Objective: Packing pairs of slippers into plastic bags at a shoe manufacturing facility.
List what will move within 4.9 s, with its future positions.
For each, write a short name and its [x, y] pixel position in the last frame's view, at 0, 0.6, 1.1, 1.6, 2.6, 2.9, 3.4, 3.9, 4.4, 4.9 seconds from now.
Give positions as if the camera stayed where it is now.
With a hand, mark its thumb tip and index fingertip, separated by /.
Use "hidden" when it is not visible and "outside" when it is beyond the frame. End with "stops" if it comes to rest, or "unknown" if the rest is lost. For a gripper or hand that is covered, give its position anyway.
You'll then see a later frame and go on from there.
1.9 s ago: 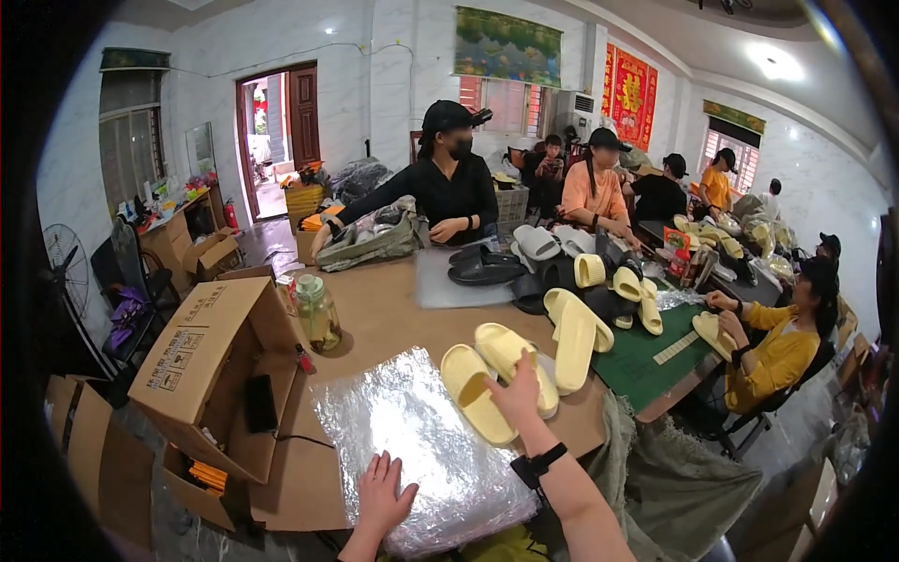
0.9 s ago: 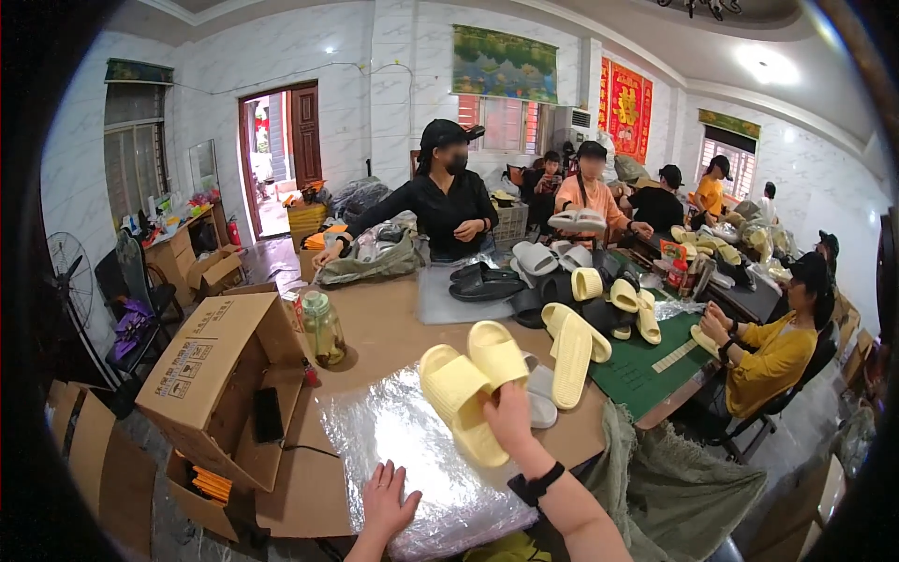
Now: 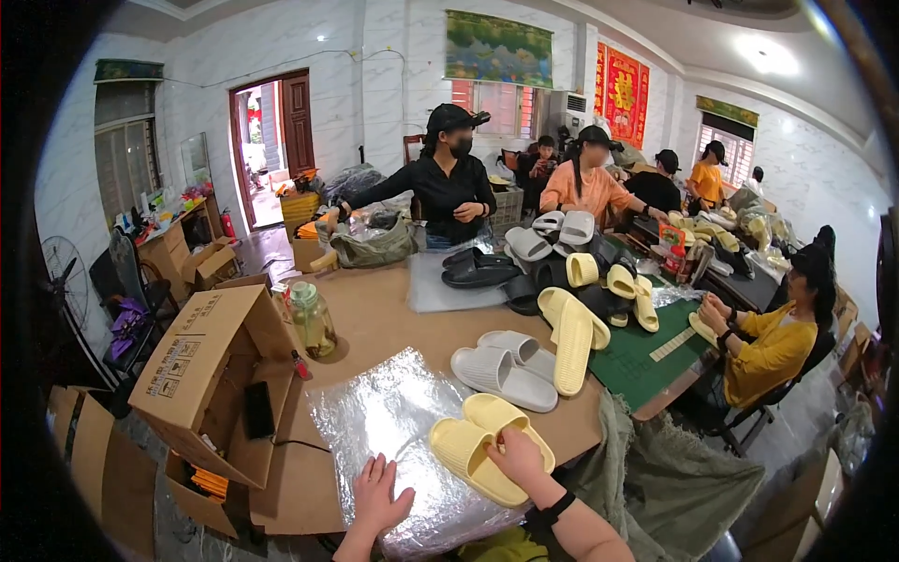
pair of yellow slippers: [492, 448] [538, 454] [589, 486] [515, 516] [554, 501] [500, 530] [470, 500] [436, 449] [434, 448] [429, 445]
left hand: [412, 492]/[392, 464] [414, 506]/[395, 468] [444, 513]/[439, 485] [437, 484]/[443, 468] [446, 496]/[446, 480] [438, 482]/[444, 474] [466, 506]/[472, 488] [437, 518]/[436, 488] [406, 490]/[380, 460] [394, 496]/[361, 464]
right hand: [488, 449]/[503, 441] [553, 455]/[558, 448] [588, 484]/[591, 469] [534, 524]/[534, 508] [575, 504]/[578, 490] [521, 537]/[522, 524] [474, 502]/[488, 497] [442, 491]/[450, 453] [443, 458]/[456, 453] [423, 444]/[438, 440]

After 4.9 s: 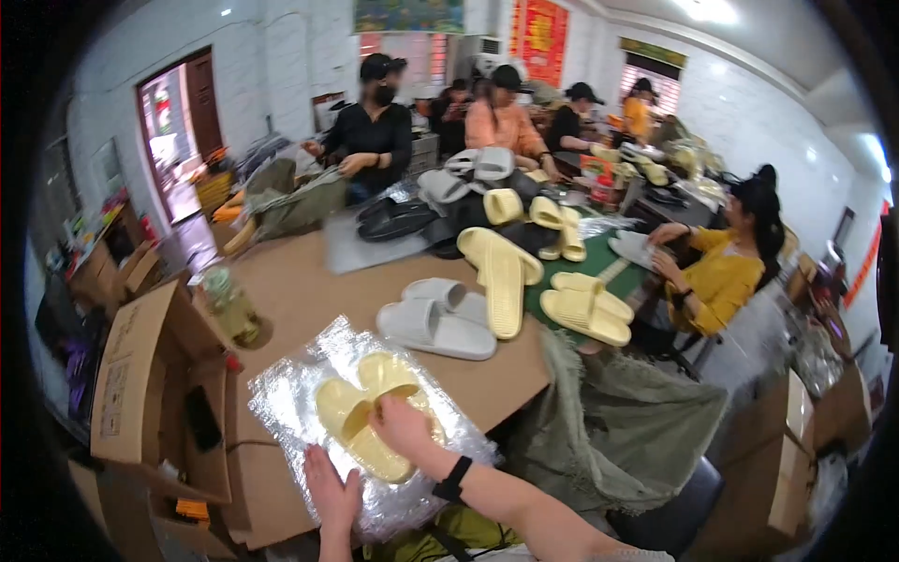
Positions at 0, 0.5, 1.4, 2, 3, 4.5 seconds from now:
pair of yellow slippers: [377, 413] [381, 409] [384, 413] [456, 432] hidden hidden
pair of yellow slippers: [586, 308] [586, 308] [586, 308] [586, 308] [586, 308] [389, 418]
clear plastic bag: [372, 419] [377, 416] [380, 418] [456, 436] hidden hidden
right hand: [370, 414]/[384, 406] [373, 412]/[384, 405] [376, 412]/[385, 409] [471, 436]/[476, 429] [602, 345]/[612, 335] [391, 437]/[393, 416]

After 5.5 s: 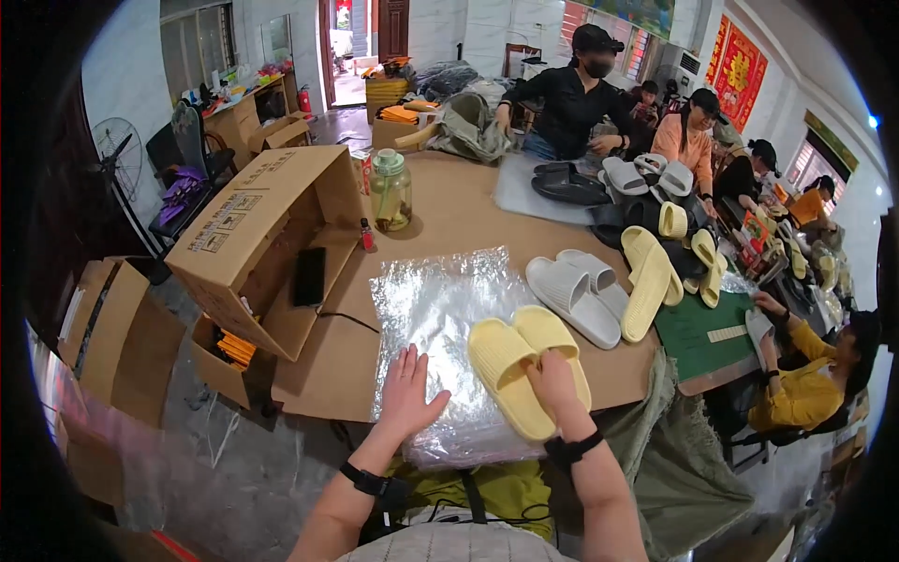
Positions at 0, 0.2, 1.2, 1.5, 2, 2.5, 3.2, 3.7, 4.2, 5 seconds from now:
pair of yellow slippers: [528, 368] [565, 397] [540, 446] [533, 445] [500, 374] [490, 357] [495, 351] [530, 392] [674, 433] [623, 479]
clear plastic bag: [454, 353] [454, 353] [463, 345] [467, 349] [481, 359] [481, 364] [486, 357] [529, 392] [669, 436] [619, 480]
left hand: [447, 393]/[421, 355] [449, 405]/[422, 355] [473, 387]/[473, 374] [483, 379]/[484, 371] [515, 425]/[522, 410] [440, 397]/[434, 363] [439, 392]/[425, 351] [420, 390]/[410, 359] stops
right hand: [523, 362]/[536, 363] [571, 394]/[582, 395] [557, 454]/[560, 430] [533, 452]/[543, 439] [498, 378]/[510, 379] [488, 487]/[482, 463] [491, 348]/[503, 351] [525, 393]/[534, 396] [676, 443]/[678, 449] [642, 454]/[651, 457]

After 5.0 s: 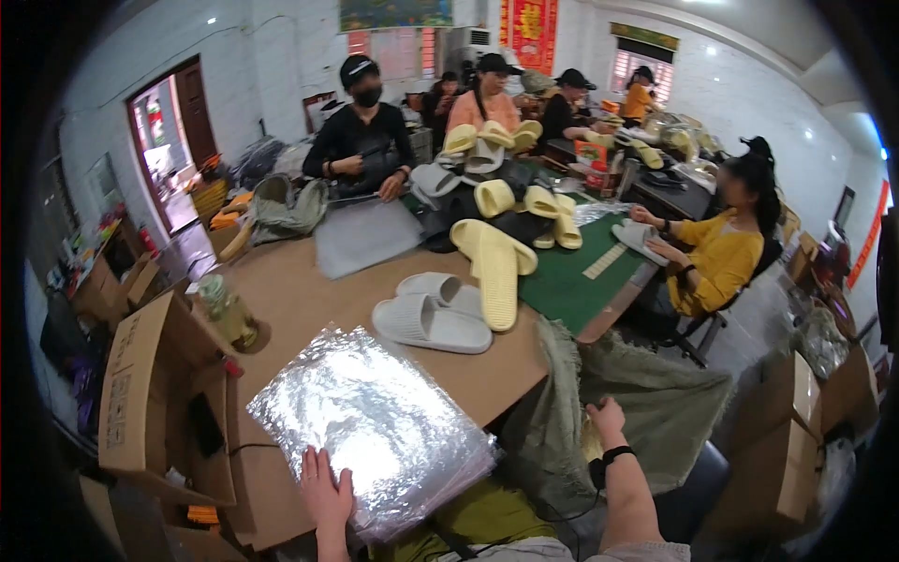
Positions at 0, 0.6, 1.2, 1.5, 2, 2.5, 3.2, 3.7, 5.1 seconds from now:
pair of grey slippers: [433, 313] [435, 312] [428, 317] [409, 271] [385, 447] [462, 395] [519, 424] [465, 458] [391, 420]
left hand: [349, 471]/[325, 452] [354, 467]/[330, 448] [356, 469]/[330, 450] [356, 468]/[331, 449] [355, 467]/[329, 447] [349, 470]/[329, 446] [395, 454]/[383, 431] [379, 448]/[383, 430] [373, 482]/[352, 447]
right hand: [595, 408]/[606, 405] [458, 320]/[467, 296] [439, 312]/[447, 307] [427, 283]/[428, 274] [393, 437]/[400, 433] [476, 391]/[486, 393] [539, 422]/[542, 419] [494, 462]/[489, 447] [419, 484]/[411, 445]

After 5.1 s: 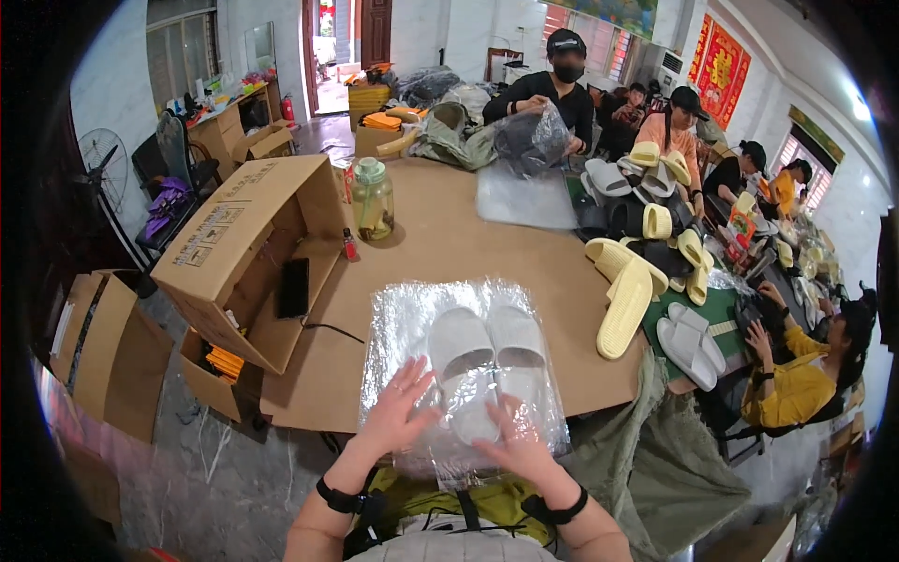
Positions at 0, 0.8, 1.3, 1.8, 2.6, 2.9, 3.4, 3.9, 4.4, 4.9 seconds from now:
pair of grey slippers: [487, 371] [483, 370] [627, 448] [606, 481] hidden hidden hidden hidden hidden hidden
yellow slipper: [625, 309] [625, 309] [625, 309] [625, 309] [625, 309] [625, 309] [625, 309] [625, 309] [627, 306] [649, 286]
yellow slipper: [618, 260] [618, 260] [618, 260] [618, 260] [618, 260] [618, 260] [618, 260] [618, 260] [618, 260] [587, 283]
clear plastic bag: [471, 379] [471, 376] [627, 450] [603, 482] hidden hidden hidden hidden hidden hidden
stack of clear plastic bags: [462, 377] [462, 377] [462, 377] [462, 377] [458, 373] [489, 374] [473, 353] [480, 362] stops
left hand: [439, 419]/[438, 378] [421, 405]/[408, 370] [413, 405]/[405, 368] [417, 402]/[410, 365] [387, 400]/[364, 379] [436, 399]/[413, 370] [417, 379]/[394, 351] [418, 403]/[396, 368] [441, 412]/[436, 382] [439, 409]/[436, 383]
right hand: [477, 440]/[492, 402] [486, 365]/[499, 368] [636, 449]/[639, 457] [634, 490]/[631, 496] [539, 393]/[558, 372] [553, 394]/[566, 373] [532, 363]/[541, 348] [538, 373]/[547, 354] [590, 345]/[624, 326] [656, 333]/[647, 323]

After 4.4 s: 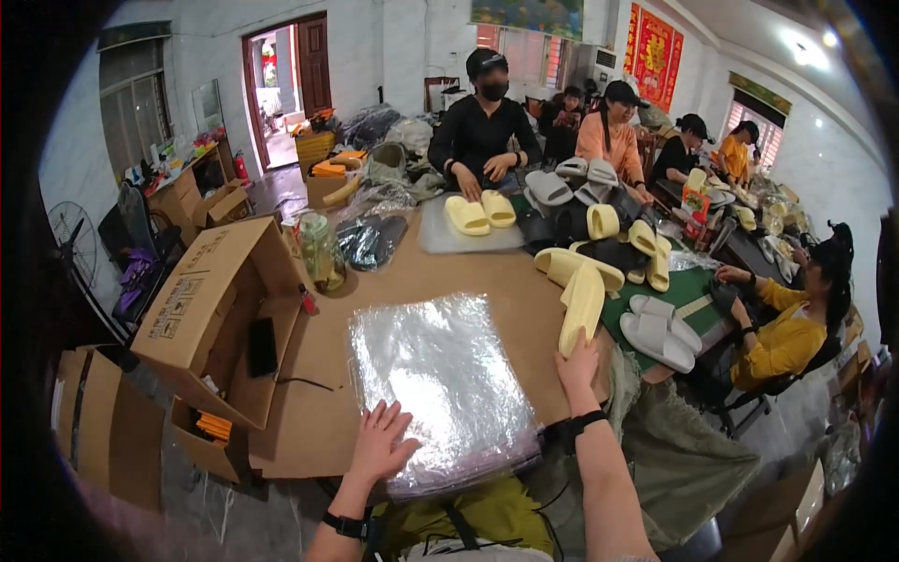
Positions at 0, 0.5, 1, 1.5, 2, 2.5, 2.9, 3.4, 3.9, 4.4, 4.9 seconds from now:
yellow slipper: [582, 309] [593, 287] [525, 323] [417, 354] [419, 361] [398, 382] [411, 377] [432, 388] [521, 389] [520, 422] [576, 454]
yellow slipper: [569, 266] [530, 298] [466, 386] [466, 386] [466, 386] [470, 386] [475, 382] [485, 370] [571, 376] [565, 405] [606, 424]
right hand: [555, 354]/[586, 329] [610, 331]/[602, 323] [574, 355]/[551, 348] [436, 409]/[439, 374] [419, 448]/[399, 438] [423, 393]/[455, 384] [427, 377]/[446, 381] [448, 373]/[460, 371] [542, 388]/[551, 391] [541, 417]/[550, 416] [590, 447]/[595, 437]

